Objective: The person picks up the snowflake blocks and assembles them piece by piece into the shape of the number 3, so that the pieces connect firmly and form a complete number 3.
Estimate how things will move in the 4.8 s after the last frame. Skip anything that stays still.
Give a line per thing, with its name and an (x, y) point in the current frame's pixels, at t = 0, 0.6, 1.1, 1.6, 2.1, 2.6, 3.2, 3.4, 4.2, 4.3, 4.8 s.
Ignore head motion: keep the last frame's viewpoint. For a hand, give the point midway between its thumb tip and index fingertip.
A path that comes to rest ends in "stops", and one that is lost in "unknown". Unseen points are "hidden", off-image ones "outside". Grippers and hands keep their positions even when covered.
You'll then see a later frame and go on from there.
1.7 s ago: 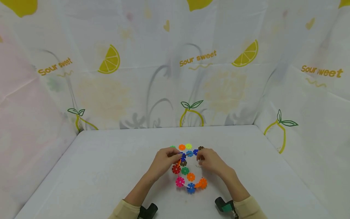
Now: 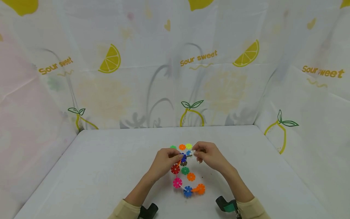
multicolored snowflake block chain: (177, 173) (177, 170) (175, 166) (171, 163) (170, 164) (170, 167) (169, 169) (169, 170) stops
white snowflake block: (194, 153) (194, 151) (196, 148) (195, 150) (196, 152) (196, 159) (196, 163) (197, 164) (197, 167) stops
dark blue snowflake block: (195, 152) (195, 152) (195, 152) (195, 152) (196, 152) (196, 152) (199, 157) (201, 159) (197, 156) (196, 155) (194, 153)
left hand: (180, 158) (180, 155) (179, 151) (178, 150) (178, 151) (179, 154) (180, 156) (181, 157) (182, 158) (182, 158) (183, 161)
right hand: (190, 154) (191, 152) (193, 148) (192, 148) (194, 150) (194, 157) (195, 161) (196, 164) (195, 157) (194, 155) (192, 152)

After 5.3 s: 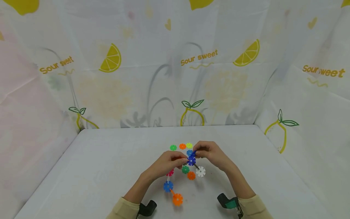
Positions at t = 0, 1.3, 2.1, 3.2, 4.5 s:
multicolored snowflake block chain: (171, 173) (166, 176) (163, 179) (165, 180) (166, 181)
right hand: (191, 153) (190, 154) (188, 156) (187, 155) (197, 158)

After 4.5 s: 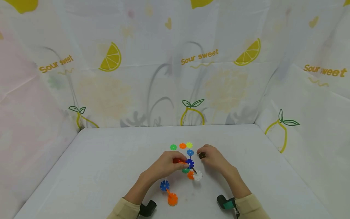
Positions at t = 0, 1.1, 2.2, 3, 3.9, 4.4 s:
white snowflake block: (198, 176) (198, 179) (196, 180) (193, 178) (190, 176) (190, 175)
brown snowflake block: (202, 156) (196, 151) (194, 153) (192, 151) (192, 150) (191, 148)
right hand: (197, 158) (194, 151) (189, 152) (189, 151) stops

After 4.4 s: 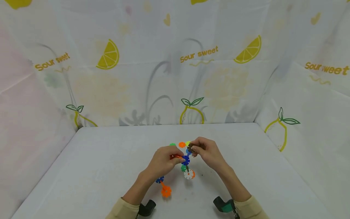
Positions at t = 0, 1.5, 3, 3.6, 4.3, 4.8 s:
multicolored snowflake block chain: (161, 179) (162, 180) (178, 161) stops

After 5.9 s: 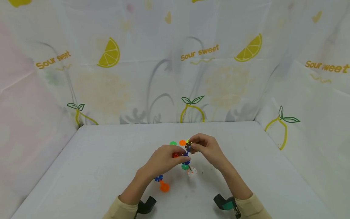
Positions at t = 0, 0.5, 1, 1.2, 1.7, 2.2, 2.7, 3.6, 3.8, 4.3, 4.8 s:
multicolored snowflake block chain: (176, 156) (177, 161) (177, 163) (177, 163) (175, 162) stops
white snowflake block: (192, 172) (193, 174) (190, 177) (190, 177) (189, 176) (188, 177) (187, 179) (184, 176) (183, 176) (185, 177) (185, 179)
brown snowflake block: (189, 147) (187, 149) (186, 150) (186, 151) (186, 150) (186, 151) (186, 152) (183, 150) stops
light blue snowflake block: (191, 150) (191, 150) (191, 150) (191, 150) (192, 153) (192, 156) (196, 158) (192, 148) (192, 148) (189, 148) (188, 149)
left hand: (186, 160) (183, 154) (182, 154) (182, 154) stops
right hand: (187, 144) (185, 146) (186, 145) (188, 146) (185, 157) (187, 159) (191, 160) (189, 150) (188, 149) (186, 150) (185, 150)

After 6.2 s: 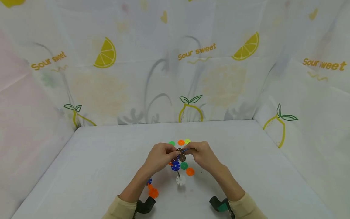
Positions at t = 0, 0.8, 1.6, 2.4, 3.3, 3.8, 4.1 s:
multicolored snowflake block chain: (170, 164) (166, 160) (165, 159) (163, 159) (163, 160) (165, 161) (166, 163)
white snowflake block: (181, 180) (178, 173) (177, 171) (180, 169) (184, 168) (185, 172) (186, 174)
brown snowflake block: (179, 152) (176, 148) (175, 147) (174, 145) (175, 145) (178, 147) (179, 149)
light blue snowflake block: (184, 150) (182, 145) (181, 144) (180, 141) (180, 140) (184, 143) (185, 145)
dark green snowflake block: (184, 165) (184, 165) (184, 166) (184, 169) (189, 149) (192, 141) (191, 141)
left hand: (176, 155) (171, 151) (170, 150) (169, 148) (170, 147) (173, 150) (175, 152)
right hand: (181, 152) (180, 158) (179, 169) (179, 169) (186, 150) (189, 140) (189, 140)

